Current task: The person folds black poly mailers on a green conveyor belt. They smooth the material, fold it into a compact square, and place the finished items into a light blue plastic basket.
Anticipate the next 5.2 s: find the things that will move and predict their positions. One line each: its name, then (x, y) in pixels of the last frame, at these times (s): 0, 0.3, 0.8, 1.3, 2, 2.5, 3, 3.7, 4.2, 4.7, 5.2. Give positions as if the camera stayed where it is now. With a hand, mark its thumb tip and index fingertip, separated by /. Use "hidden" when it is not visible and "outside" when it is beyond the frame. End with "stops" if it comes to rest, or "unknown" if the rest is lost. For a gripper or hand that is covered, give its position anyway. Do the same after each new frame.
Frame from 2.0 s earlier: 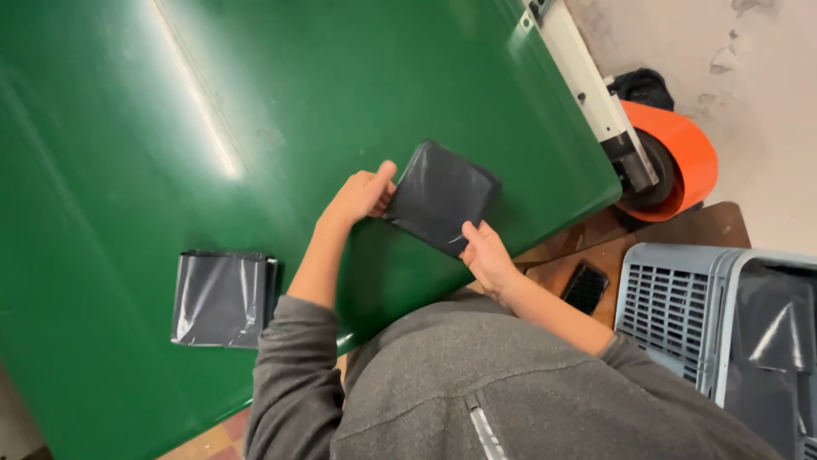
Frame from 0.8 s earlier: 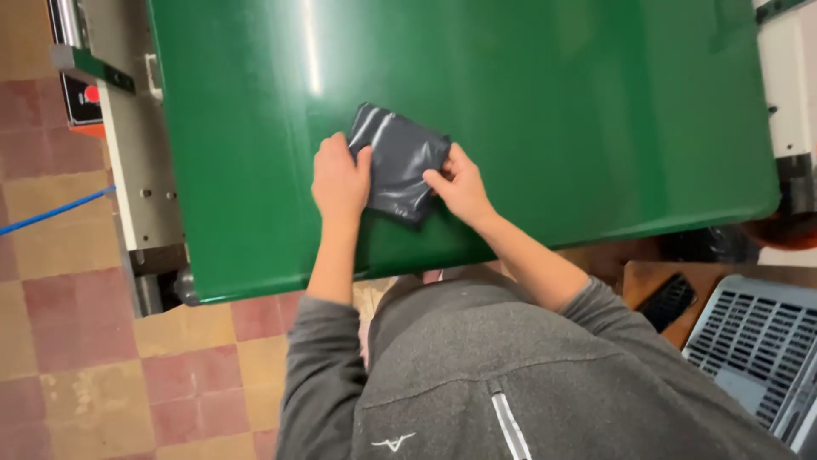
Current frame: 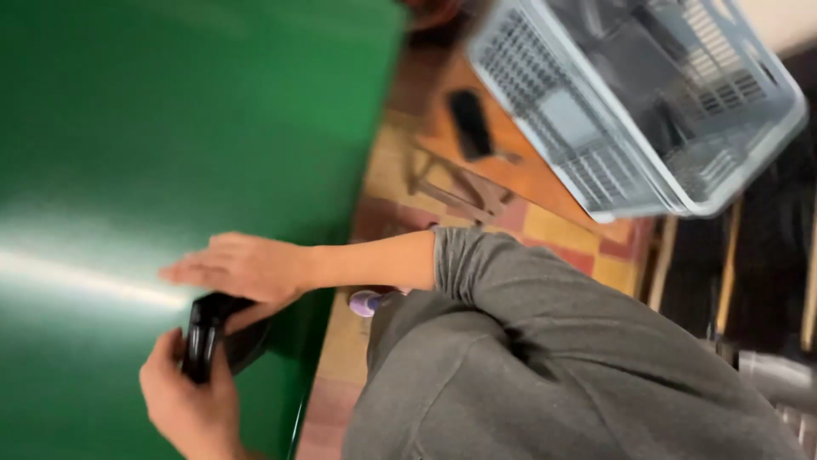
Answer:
black poly mailer: (214, 339) (422, 242) (663, 99) (603, 92) hidden hidden hidden hidden hidden hidden hidden
black poly mailer: (212, 332) (439, 229) (672, 91) (611, 86) hidden hidden hidden hidden hidden hidden hidden
left hand: (220, 341)/(184, 337) (428, 227)/(435, 199) (552, 171)/(557, 145) (523, 194)/(519, 174) (404, 369)/(369, 377) outside outside outside outside outside outside
right hand: (232, 333)/(180, 275) (452, 228)/(433, 202) (707, 82)/(720, 77) (637, 85)/(657, 63) unknown

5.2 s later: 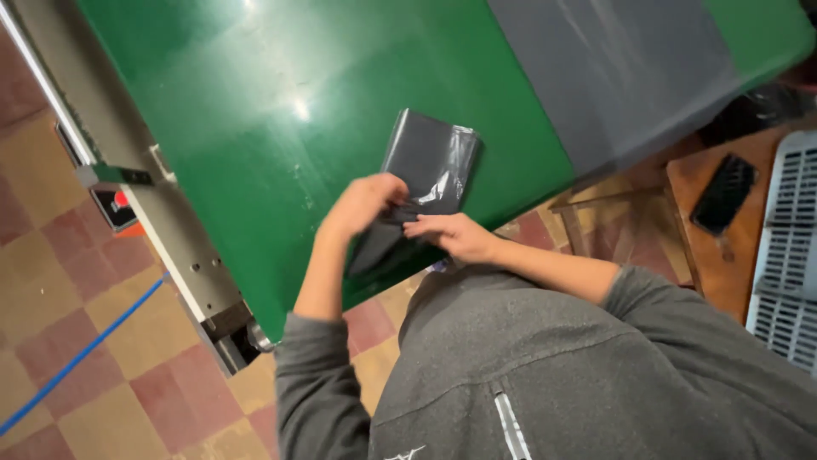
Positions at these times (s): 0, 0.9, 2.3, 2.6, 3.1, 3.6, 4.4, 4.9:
black poly mailer: (419, 185) (455, 197) (455, 197) (455, 197) (455, 197) (455, 197) (455, 197) (441, 211)
black poly mailer: (606, 51) outside outside outside (734, 11) (722, 57) (669, 119) (434, 194)
left hand: (396, 193)/(402, 200) (630, 180)/(672, 140) outside (514, 54)/(550, 40) (619, 122)/(608, 101) (644, 68)/(640, 100) (607, 160)/(598, 146) (413, 186)/(391, 186)
right hand: (431, 244)/(418, 239) (667, 178)/(660, 152) outside outside (732, 73)/(718, 51) (701, 128)/(682, 120) (651, 144)/(646, 115) (460, 206)/(459, 182)

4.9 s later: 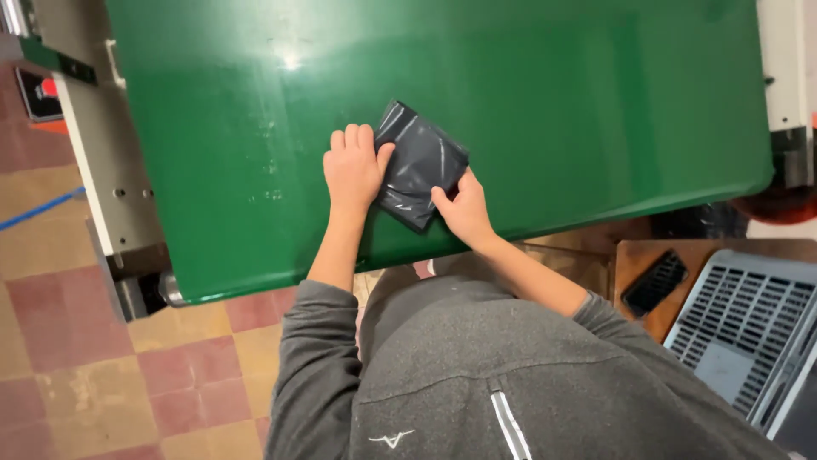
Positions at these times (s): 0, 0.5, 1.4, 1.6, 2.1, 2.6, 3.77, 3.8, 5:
black poly mailer: (408, 192) (439, 201) (732, 425) (704, 423) (710, 415) hidden hidden hidden hidden
black poly mailer: (419, 160) (491, 195) outside outside outside outside hidden hidden hidden
black poly mailer: hidden hidden hidden hidden hidden (244, 148) (163, 256) (164, 265) (207, 264)
left hand: (394, 147)/(370, 137) (443, 193)/(440, 175) outside outside (751, 435)/(790, 436) (545, 406)/(565, 386) (170, 388)/(163, 371) (169, 397)/(166, 381) (155, 244)/(177, 231)
right hand: (435, 190)/(443, 165) (465, 211)/(521, 159) outside outside outside (611, 375)/(619, 359) (308, 364)/(291, 351) (311, 371)/(298, 359) (254, 186)/(249, 174)

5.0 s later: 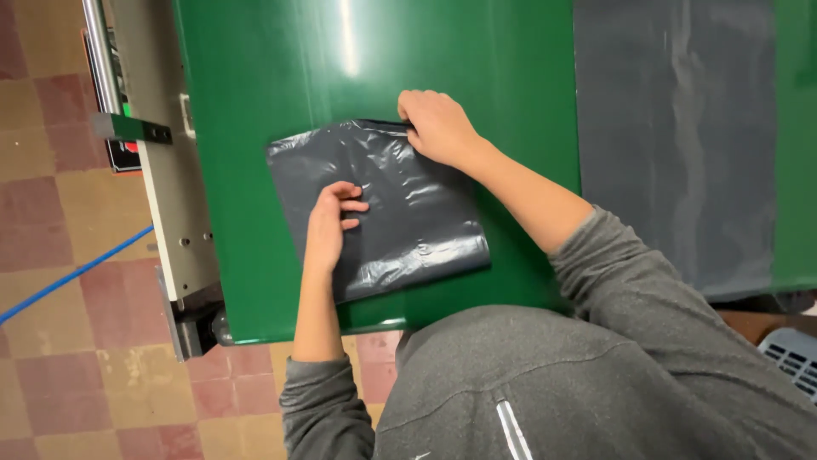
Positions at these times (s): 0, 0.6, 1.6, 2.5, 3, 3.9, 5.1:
black poly mailer: (380, 208) (385, 247) (451, 204) (479, 252) stops
black poly mailer: (674, 128) (674, 128) (674, 128) (807, 159) (766, 146) (767, 147) (785, 185)
left hand: (333, 190)/(343, 182) (293, 281)/(279, 257) (418, 212)/(407, 216) (767, 328)/(802, 318) (737, 119)/(724, 118) (642, 110)/(691, 111) (761, 155)/(728, 180)
right hand: (414, 135)/(413, 121) (449, 278)/(439, 277) (489, 235)/(476, 228) (799, 319)/(799, 296) outside outside (800, 229)/(793, 219)

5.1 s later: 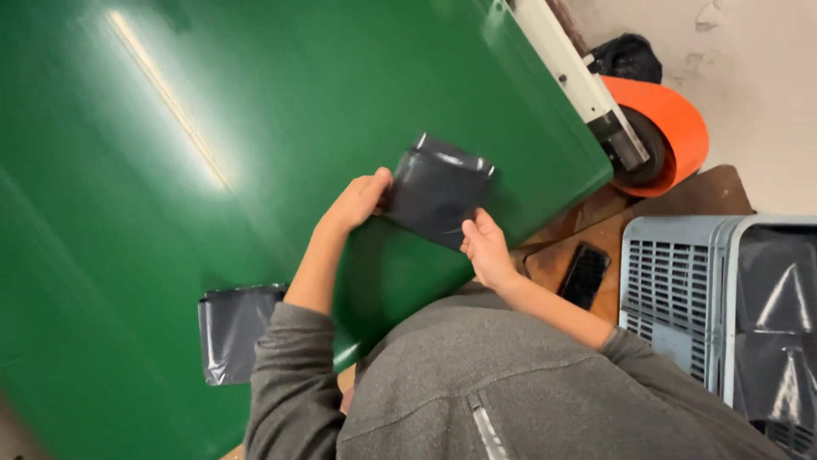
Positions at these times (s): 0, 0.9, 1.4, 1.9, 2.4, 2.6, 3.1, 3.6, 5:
black poly mailer: (237, 332) (237, 332) (210, 319) (204, 354) (473, 424) outside (573, 385) (542, 392) hidden
black poly mailer: (438, 190) (193, 305) (129, 326) (172, 404) outside outside (638, 433) (616, 452) hidden
left hand: (389, 174)/(388, 199) (148, 330)/(127, 327) (98, 318)/(59, 310) (158, 409)/(154, 390) outside outside outside (580, 446)/(618, 456) outside
right hand: (462, 224)/(457, 216) (246, 309)/(244, 275) (168, 334)/(179, 311) (175, 426)/(181, 348) outside outside (650, 445)/(655, 439) outside outside/(1, 435)

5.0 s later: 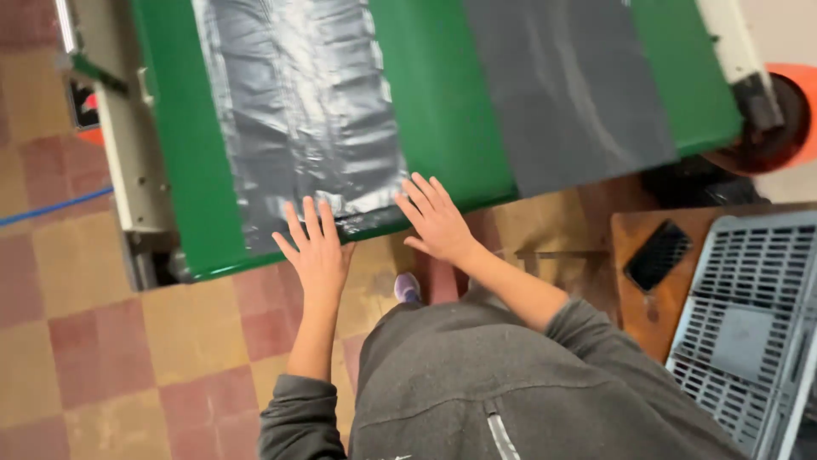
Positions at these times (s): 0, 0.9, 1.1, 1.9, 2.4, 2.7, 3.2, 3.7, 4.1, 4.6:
black poly mailer: (304, 102) (334, 78) (333, 19) (341, 38) (328, 52) (358, 90) (391, 104) (403, 142) stops
left hand: (354, 244)/(323, 202) (278, 232)/(279, 205) (267, 89)/(255, 72) (271, 7)/(307, 22) (265, 71)/(241, 55) (319, 142)/(317, 141) (358, 92)/(346, 103) (535, 211)/(563, 176) (592, 215)/(603, 203) (532, 7)/(525, 8)
right hand: (407, 242)/(398, 194) (428, 187)/(420, 176) (422, 44)/(416, 32) outside (392, 79)/(382, 63) (347, 143)/(326, 115) (417, 120)/(410, 126) (602, 211)/(621, 159) (729, 182)/(712, 153) outside

